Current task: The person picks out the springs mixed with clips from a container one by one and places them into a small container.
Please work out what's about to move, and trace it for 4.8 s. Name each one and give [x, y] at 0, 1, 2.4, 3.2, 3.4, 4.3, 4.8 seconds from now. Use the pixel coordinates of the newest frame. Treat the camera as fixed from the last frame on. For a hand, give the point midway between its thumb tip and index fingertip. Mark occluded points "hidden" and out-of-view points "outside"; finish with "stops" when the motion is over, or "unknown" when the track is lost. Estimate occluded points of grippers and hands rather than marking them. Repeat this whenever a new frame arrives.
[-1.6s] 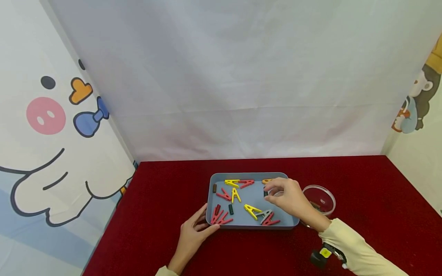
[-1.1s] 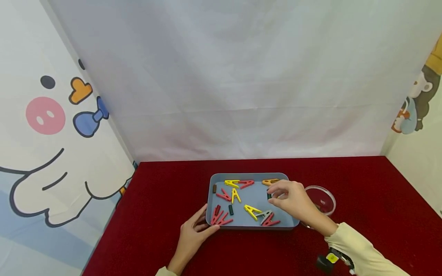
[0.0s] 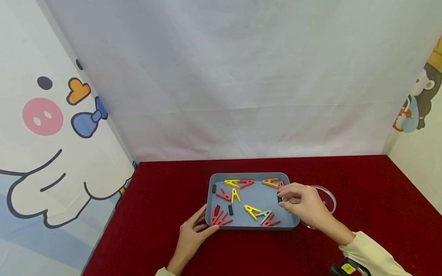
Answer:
dark green spring: [280, 199] [293, 198] [312, 199] [316, 201] [316, 200] hidden hidden
right hand: [272, 196] [285, 196] [302, 196] [306, 197] [307, 197] [298, 191] [289, 192]

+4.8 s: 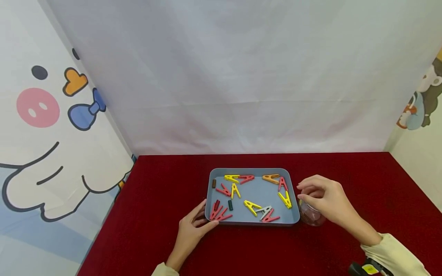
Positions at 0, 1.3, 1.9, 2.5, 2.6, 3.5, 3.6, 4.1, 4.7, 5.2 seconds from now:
right hand: [290, 189] [271, 192] [261, 194] [254, 195] [253, 195] [242, 196] [241, 196] [238, 197] [231, 198] [227, 199]

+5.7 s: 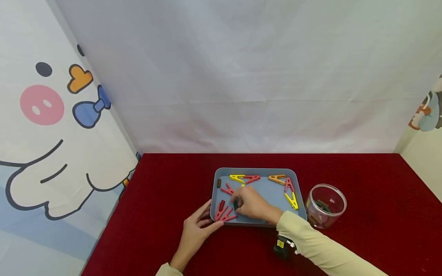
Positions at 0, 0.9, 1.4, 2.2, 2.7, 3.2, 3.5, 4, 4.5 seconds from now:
dark green spring: [235, 205] [237, 205] [240, 204] [243, 202] [246, 202] [250, 201] [253, 201] [259, 200] [268, 201]
right hand: [230, 202] [232, 202] [235, 202] [239, 201] [242, 201] [245, 202] [248, 201] [255, 201] [263, 201]

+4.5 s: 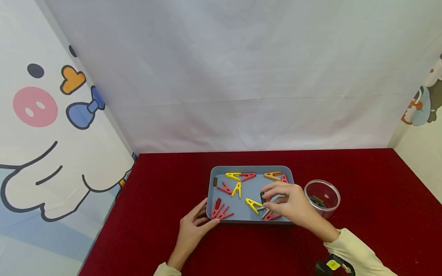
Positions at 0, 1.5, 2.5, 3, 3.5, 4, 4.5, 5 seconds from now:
dark green spring: [263, 198] [291, 195] [311, 192] [316, 195] [318, 196] hidden hidden hidden
right hand: [258, 199] [285, 196] [305, 194] [309, 193] [310, 193] [310, 190] [301, 189] [289, 189]

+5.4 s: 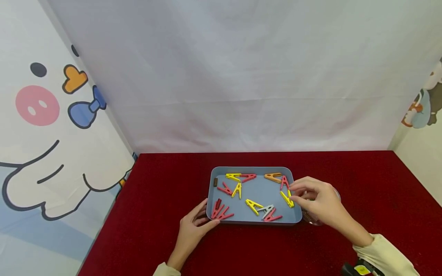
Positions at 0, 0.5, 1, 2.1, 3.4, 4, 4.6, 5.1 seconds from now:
right hand: [283, 191] [274, 192] [266, 192] [251, 196] [232, 197] [228, 196] [219, 198] [215, 199]

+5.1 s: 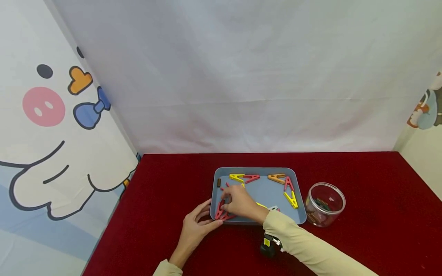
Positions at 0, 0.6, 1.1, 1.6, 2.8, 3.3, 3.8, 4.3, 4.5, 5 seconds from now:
dark red spring: [222, 205] [222, 205] [221, 203] [220, 203] [235, 197] [244, 196] [256, 193] [265, 192] [269, 191] [277, 190]
right hand: [219, 199] [218, 201] [218, 202] [218, 202] [230, 195] [239, 194] [249, 191] [258, 189] [262, 188] [269, 187]

